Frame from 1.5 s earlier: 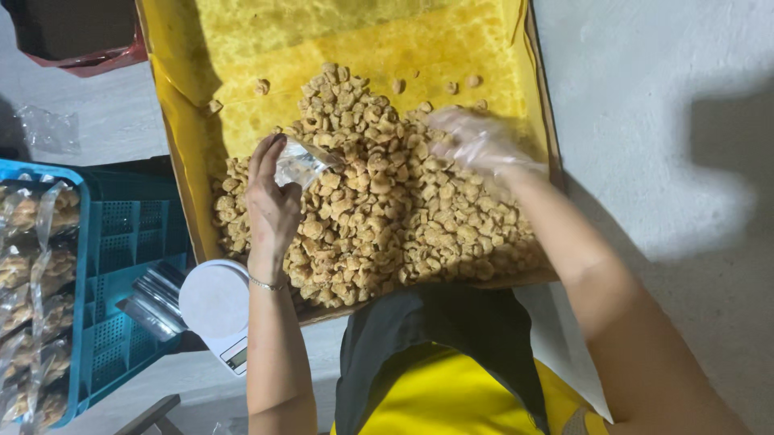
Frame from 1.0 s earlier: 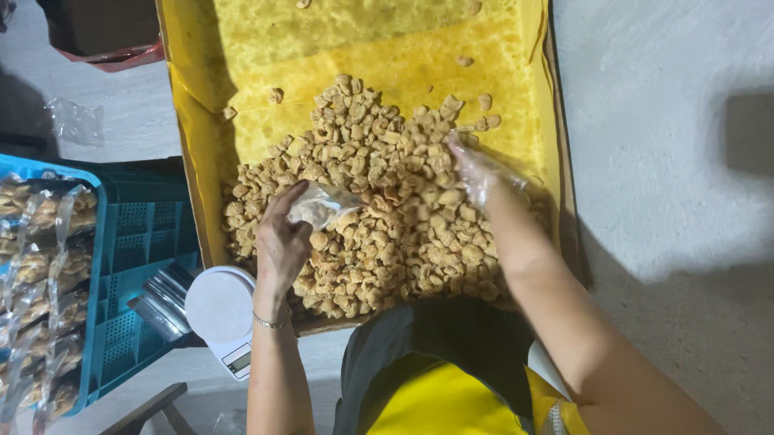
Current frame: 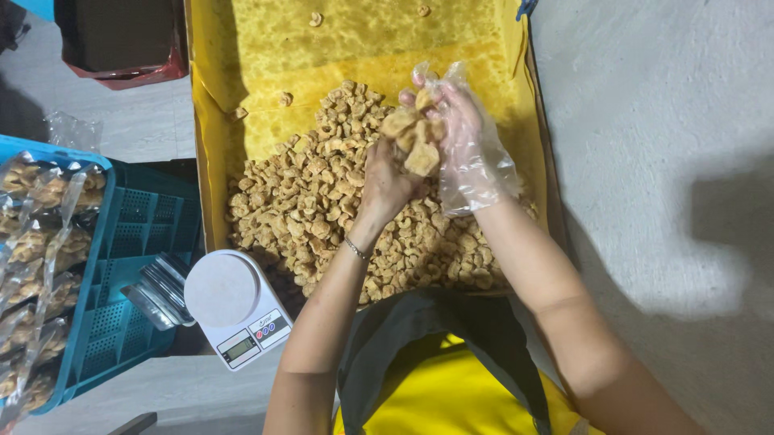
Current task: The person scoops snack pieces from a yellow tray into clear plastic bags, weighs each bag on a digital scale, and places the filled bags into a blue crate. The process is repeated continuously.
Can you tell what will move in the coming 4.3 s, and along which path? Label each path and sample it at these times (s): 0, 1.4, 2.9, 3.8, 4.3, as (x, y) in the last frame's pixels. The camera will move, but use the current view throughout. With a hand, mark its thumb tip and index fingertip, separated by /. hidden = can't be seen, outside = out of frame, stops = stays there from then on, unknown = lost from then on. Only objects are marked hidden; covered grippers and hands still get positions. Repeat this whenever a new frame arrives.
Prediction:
clear plastic zip bag: (414, 167) (342, 195) (411, 158) (351, 218) (385, 198)
left hand: (425, 178)/(393, 131) (317, 220)/(320, 182) (393, 167)/(404, 132) (327, 246)/(340, 199) (382, 214)/(381, 175)
right hand: (451, 78)/(427, 80) (402, 127)/(407, 140) (464, 65)/(439, 50) (423, 175)/(430, 191) (448, 117)/(414, 127)

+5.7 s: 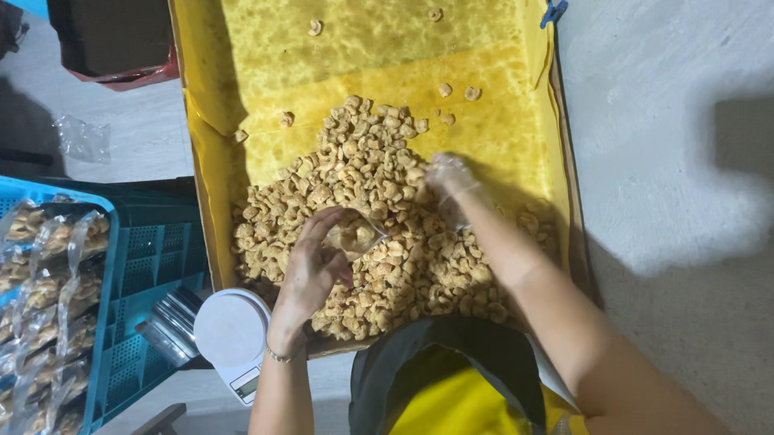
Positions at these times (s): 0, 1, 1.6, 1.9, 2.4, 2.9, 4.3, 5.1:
clear plastic zip bag: (356, 234) (374, 231) (322, 273) (235, 329) (171, 386) (155, 401) (359, 346) (361, 337)
left hand: (336, 258)/(342, 213) (347, 246)/(356, 206) (295, 284)/(298, 253) (211, 361)/(200, 331) (124, 430)/(104, 404) outside (325, 306)/(322, 297) (316, 305)/(314, 290)
right hand: (426, 170)/(436, 154) (457, 149)/(446, 122) (387, 198)/(380, 176) (314, 233)/(308, 217) (244, 285)/(242, 273) (257, 258)/(249, 244) (338, 316)/(324, 279) (344, 289)/(341, 271)

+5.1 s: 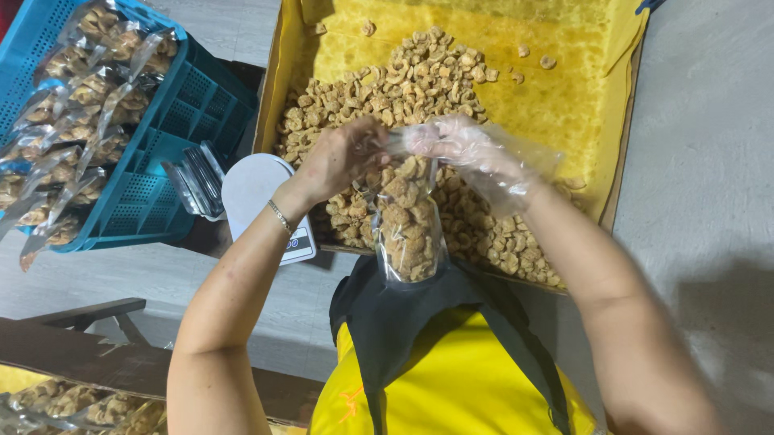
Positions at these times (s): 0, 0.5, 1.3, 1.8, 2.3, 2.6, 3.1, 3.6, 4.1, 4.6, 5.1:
clear plastic zip bag: (408, 210) (395, 216) (369, 219) (246, 204) outside outside outside outside outside outside hidden
clear plastic zip bag: hidden hidden hidden hidden hidden hidden hidden hidden (179, 195) (275, 86) (409, 74)
left hand: (384, 156)/(386, 144) (394, 157)/(385, 156) (310, 191)/(307, 181) (174, 187)/(192, 167) outside outside outside (216, 195)/(209, 199) (181, 194)/(186, 202) (314, 102)/(317, 105) (410, 119)/(412, 124)
right hand: (416, 149)/(413, 141) (406, 151)/(410, 132) (365, 158)/(375, 157) (206, 154)/(195, 153) outside outside (9, 130)/outside (172, 100)/(168, 99) (222, 101)/(220, 97) (337, 85)/(329, 81) (427, 103)/(419, 121)

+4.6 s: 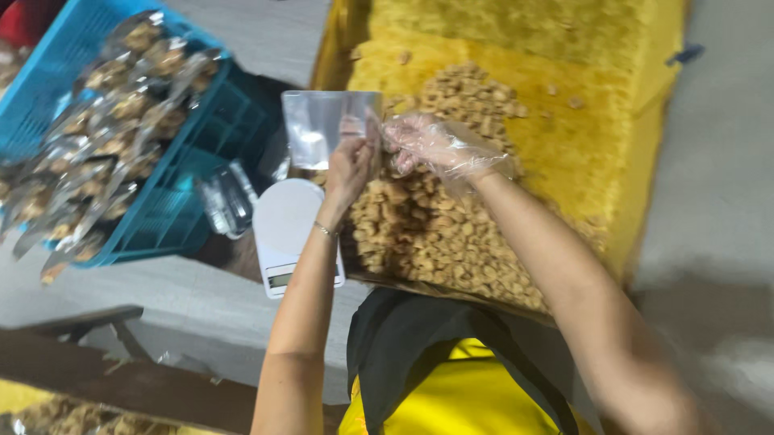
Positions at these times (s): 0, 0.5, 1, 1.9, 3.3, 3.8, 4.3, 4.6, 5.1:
clear plastic zip bag: (331, 128) (462, 127) (448, 151) (456, 137) (463, 141) (505, 130) (432, 87) (411, 83) (415, 82)
left hand: (367, 146)/(368, 148) (455, 167)/(456, 171) (449, 174)/(454, 149) (384, 135)/(381, 132) (391, 131)/(395, 139) (429, 127)/(430, 119) (403, 94)/(433, 57) (377, 93)/(393, 53) (383, 95)/(392, 59)
right hand: (395, 136)/(386, 130) (481, 160)/(470, 174) (469, 162)/(465, 163) (555, 139)/(522, 128) (533, 154)/(524, 141) (541, 140)/(529, 137) (573, 98)/(578, 92) (501, 109)/(508, 95) (484, 132)/(482, 124)

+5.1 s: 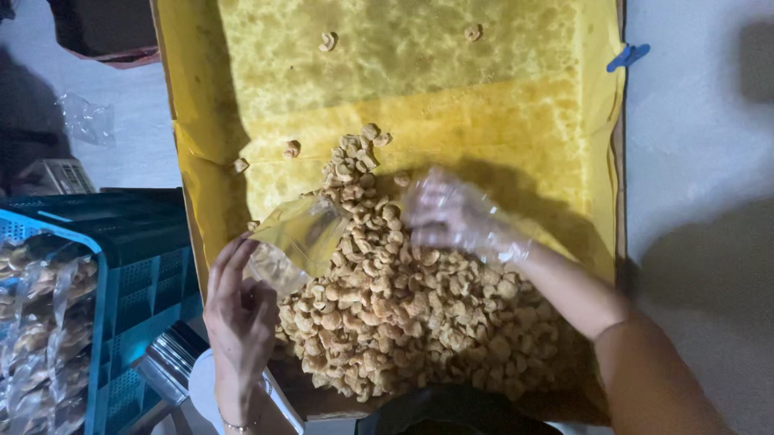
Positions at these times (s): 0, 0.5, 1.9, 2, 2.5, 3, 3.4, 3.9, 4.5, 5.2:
clear plastic zip bag: (294, 244) (256, 256) (206, 305) (207, 318) (284, 328) (352, 358) (360, 360) (403, 347) (499, 300) (466, 380)
handful of snack pieces: hidden hidden hidden hidden hidden hidden hidden (508, 280) (550, 301) hidden
left hand: (259, 291)/(249, 240) (223, 311)/(205, 262) (176, 379)/(153, 347) (171, 388)/(149, 354) (242, 375)/(234, 332) (313, 395)/(315, 344) (331, 395)/(331, 343) (398, 369)/(390, 319) (510, 319)/(479, 254) (423, 383)/(456, 354)
right hand: (411, 233)/(407, 219) (345, 120)/(343, 105) (282, 235)/(262, 231) (300, 259)/(283, 241) (416, 296)/(392, 260) (554, 192)/(555, 181) (490, 236)/(491, 215) (536, 251)/(489, 229) (666, 294)/(600, 239) (629, 178)/(590, 148)

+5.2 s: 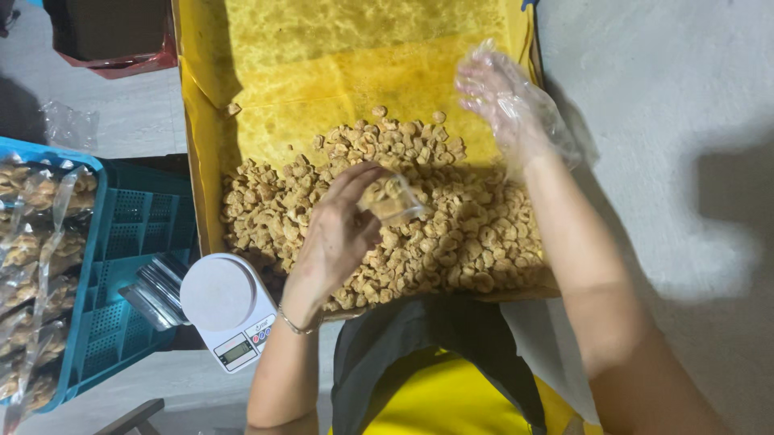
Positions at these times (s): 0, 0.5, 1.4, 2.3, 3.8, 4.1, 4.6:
clear plastic zip bag: (392, 198) (329, 206) (415, 183) (416, 165) (425, 166) (417, 170) (363, 177)
left hand: (360, 206)/(380, 169) (306, 227)/(308, 193) (405, 194)/(397, 144) (406, 177)/(420, 145) (415, 184)/(418, 139) (400, 180)/(409, 145) (348, 199)/(367, 155)
right hand: (490, 61)/(470, 58) (407, 135)/(409, 133) (473, 82)/(434, 86) (499, 97)/(495, 90) (453, 97)/(442, 81) (421, 118)/(433, 77) (463, 95)/(470, 78)

